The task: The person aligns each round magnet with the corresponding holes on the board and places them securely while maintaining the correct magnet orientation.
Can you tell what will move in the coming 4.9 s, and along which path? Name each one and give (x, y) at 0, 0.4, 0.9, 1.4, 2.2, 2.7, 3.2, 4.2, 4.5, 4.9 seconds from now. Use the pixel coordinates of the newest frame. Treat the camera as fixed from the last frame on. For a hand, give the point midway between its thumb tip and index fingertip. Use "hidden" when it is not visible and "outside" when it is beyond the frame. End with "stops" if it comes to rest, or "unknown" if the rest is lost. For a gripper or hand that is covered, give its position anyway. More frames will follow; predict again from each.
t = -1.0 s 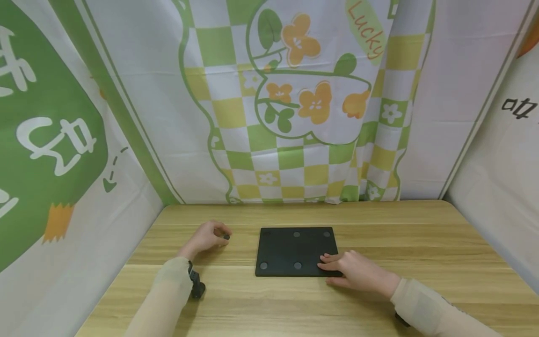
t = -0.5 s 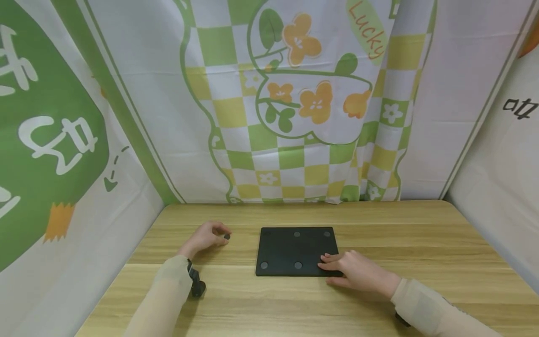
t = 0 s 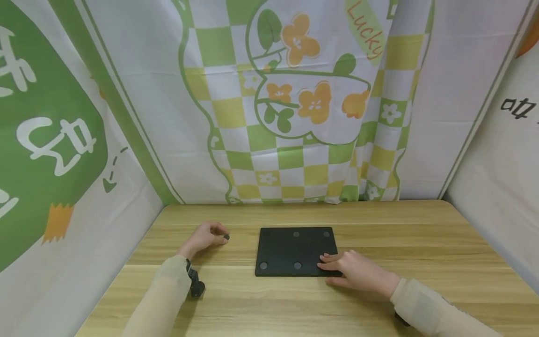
small dark round magnet: (227, 237) (226, 237) (227, 237) (227, 236) (232, 234) (238, 232) (244, 231) (255, 229) (257, 229) (261, 230)
left hand: (222, 235) (222, 235) (221, 235) (221, 235) (227, 234) (232, 232) (238, 230) (250, 229) (252, 229) (255, 230)

